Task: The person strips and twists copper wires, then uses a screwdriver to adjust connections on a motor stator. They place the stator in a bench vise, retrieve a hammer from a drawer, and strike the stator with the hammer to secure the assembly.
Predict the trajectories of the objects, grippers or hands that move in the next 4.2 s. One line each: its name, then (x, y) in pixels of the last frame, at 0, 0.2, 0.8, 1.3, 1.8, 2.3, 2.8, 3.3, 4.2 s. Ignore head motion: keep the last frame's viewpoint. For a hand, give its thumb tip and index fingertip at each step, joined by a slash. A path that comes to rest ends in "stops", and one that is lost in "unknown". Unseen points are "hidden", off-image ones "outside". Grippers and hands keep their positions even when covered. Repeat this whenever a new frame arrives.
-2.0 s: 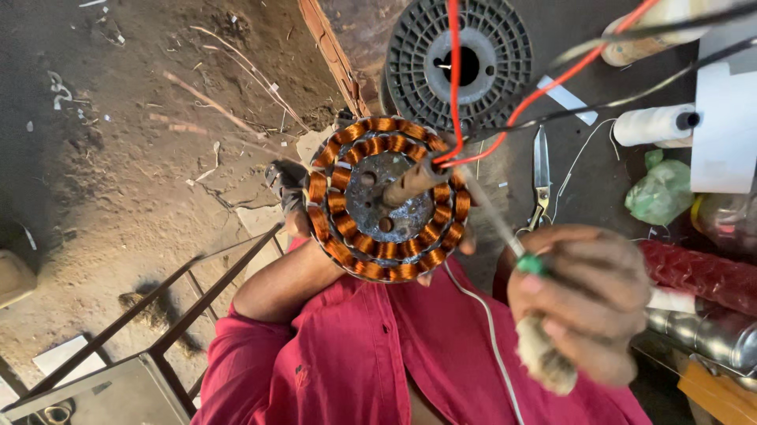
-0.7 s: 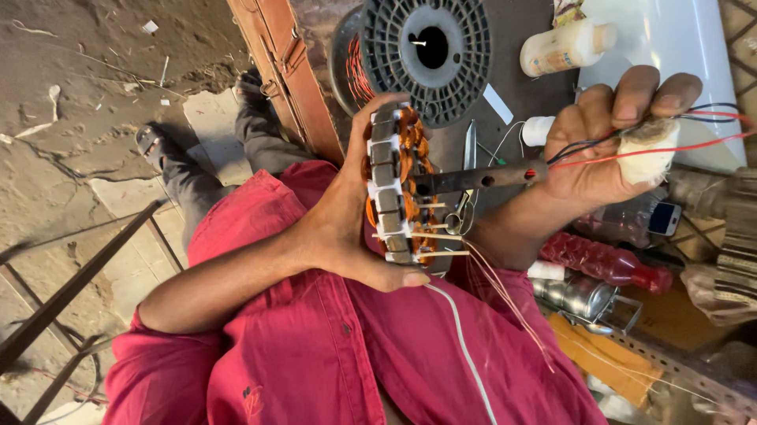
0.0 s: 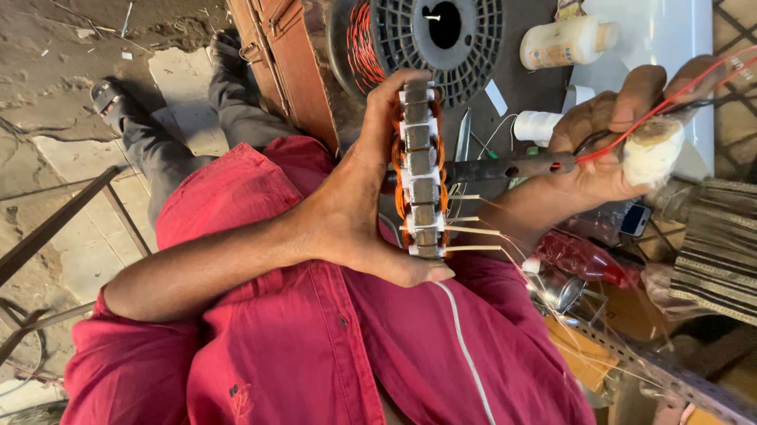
copper-wound motor stator with shaft: (421, 171) (419, 169) (416, 168) (419, 171) (421, 169) (363, 158) (360, 133) (424, 58) (361, 201)
red and black lead wires: (668, 104) (664, 107) (663, 99) (663, 107) (630, 130) (520, 107) (495, 114) stops
left hand: (438, 272)/(413, 81) (437, 271)/(402, 77) (434, 267)/(400, 81) (433, 272)/(414, 90) (429, 263)/(412, 86) (359, 255)/(374, 147) (360, 223)/(365, 117) (414, 134)/(441, 3) (345, 205)/(372, 195)
right hand: (662, 158)/(676, 102) (658, 146)/(656, 102) (643, 142)/(634, 107) (627, 170)/(630, 138) (601, 189)/(615, 141) (547, 133)/(572, 119) (494, 182)/(503, 160) (454, 195)/(468, 177) (198, 277)/(209, 280)

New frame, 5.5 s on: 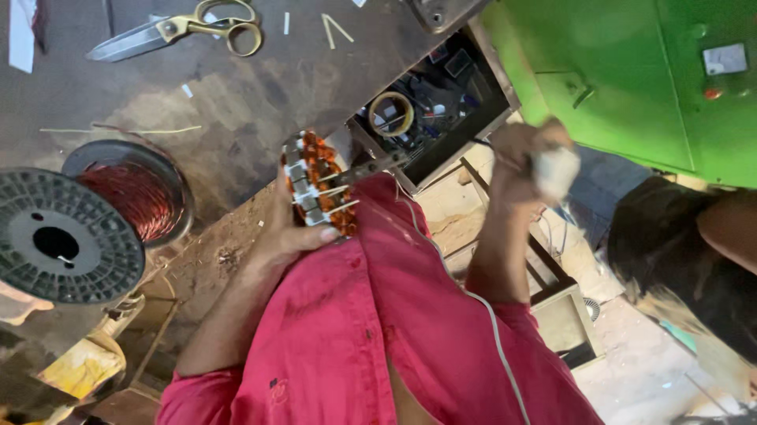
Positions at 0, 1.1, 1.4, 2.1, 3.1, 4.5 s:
copper-wound motor stator with shaft: (319, 184) (334, 177) (344, 173) (311, 130) (288, 75) (263, 52)
large green-handled screwdriver: (499, 149) (476, 392) (469, 301) (434, 186) (379, 105) (404, 87)
left hand: (332, 232)/(308, 144) (359, 235)/(309, 115) (365, 229)/(323, 119) (329, 170)/(294, 84) (308, 123)/(256, 38) (323, 99)/(329, 53)
right hand: (552, 157)/(533, 153) outside/(468, 368) (427, 340)/(460, 312) (462, 213)/(433, 189) (418, 123)/(386, 112) (437, 63)/(397, 83)

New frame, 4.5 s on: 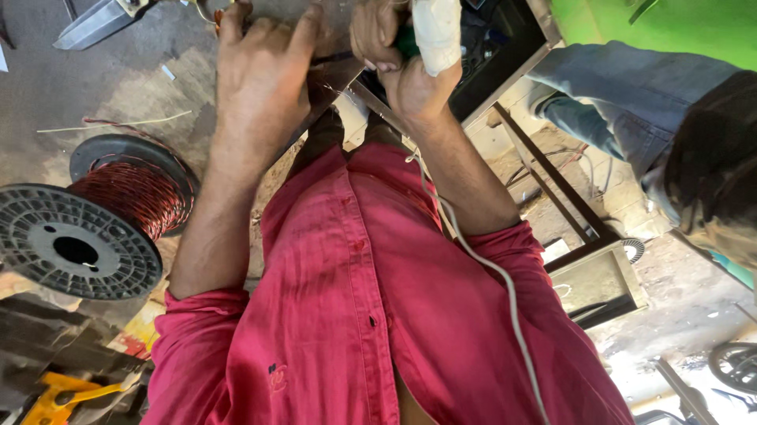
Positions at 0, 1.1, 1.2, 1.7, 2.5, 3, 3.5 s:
copper-wound motor stator with shaft: (231, 18) hidden hidden (241, 41) (243, 31) (248, 19) (259, 5)
large green-handled screwdriver: (400, 45) (411, 78) (402, 81) (355, 78) (305, 75) (306, 40) (353, 26)
left hand: (311, 65)/(309, 7) (295, 45)/(288, 53) (296, 67)/(298, 62) (325, 94)/(316, 93) (308, 66)/(293, 70) (317, 53)/(299, 53) (343, 41)/(330, 39)
right hand: (438, 10)/(392, 40) (465, 118)/(402, 85) (449, 108)/(390, 89) (360, 110)/(359, 107) (389, 123)/(382, 30) (504, 151)/(505, 146) (495, 148)/(489, 145)

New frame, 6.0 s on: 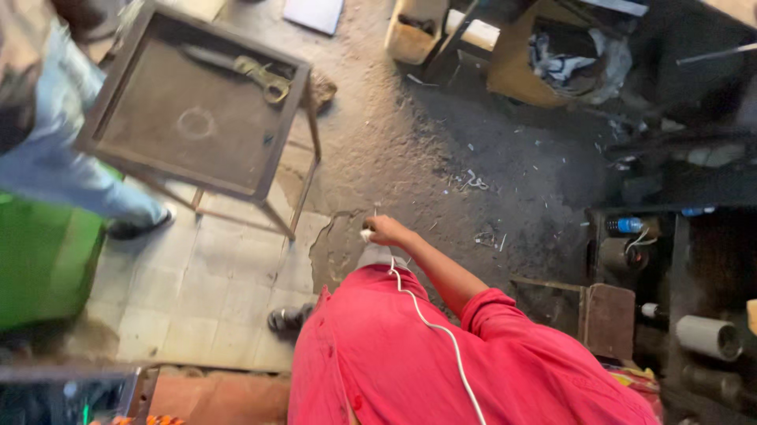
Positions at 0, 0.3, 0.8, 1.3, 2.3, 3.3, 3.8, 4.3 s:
copper-wound motor stator with shaft: hidden (331, 206) (523, 85) (658, 45) outside outside outside outside
right hand: (363, 238)/(357, 227) (461, 204)/(461, 198) (550, 250)/(543, 253) (589, 201)/(580, 206) outside outside (753, 135)/(756, 139) outside

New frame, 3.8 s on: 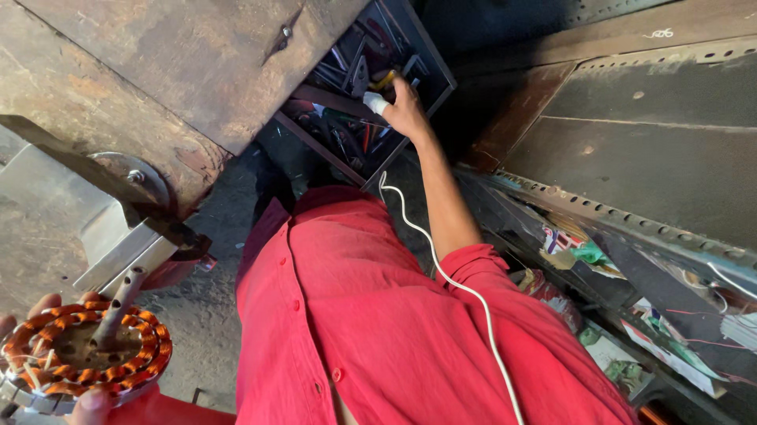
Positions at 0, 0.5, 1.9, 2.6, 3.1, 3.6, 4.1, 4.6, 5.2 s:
copper-wound motor stator with shaft: (88, 351) (83, 350) (88, 334) (105, 317) (97, 320) (99, 315) (102, 310) (92, 308) (58, 285)
flat steel bar: hidden hidden hidden hidden hidden (402, 111) (314, 44) (208, 62) (213, 68)
left hand: (100, 389)/(37, 333) (94, 386)/(15, 334) (85, 361)/(31, 307) (88, 344)/(66, 287) (72, 346)/(52, 284) (69, 342)/(52, 279) (82, 337)/(62, 283) (64, 331)/(52, 276) (19, 296)/(15, 244)
right hand: (363, 95)/(375, 74) (412, 77)/(413, 70) (403, 108)/(409, 93) (395, 113)/(409, 97) (389, 109)/(397, 89) (401, 99)/(411, 89) (343, 71)/(359, 50) (232, 171)/(236, 129) (390, 205)/(393, 185)

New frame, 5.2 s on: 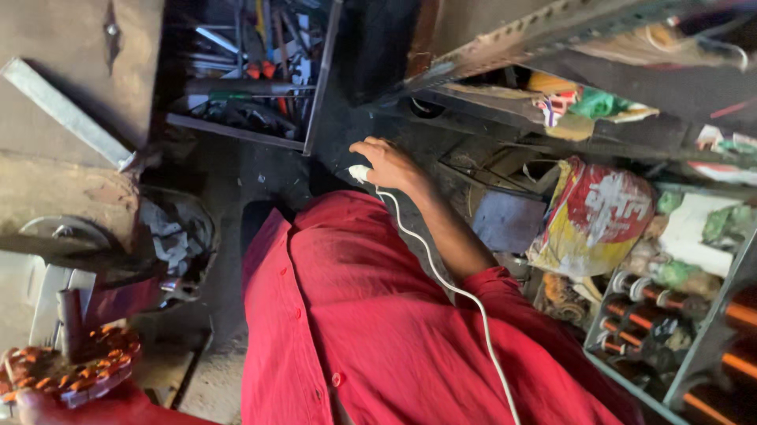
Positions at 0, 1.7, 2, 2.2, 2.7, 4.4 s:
copper-wound motor stator with shaft: (69, 368) hidden hidden (86, 327) (81, 351) (139, 338)
steel rod tool with dark round end: hidden hidden (490, 94) (483, 101) (234, 239) (507, 82)
right hand: (357, 170)/(351, 149) (469, 38)/(497, 6) (465, 49)/(480, 13) (519, 48)/(498, 41) (283, 260)/(267, 215) (493, 90)/(503, 81)

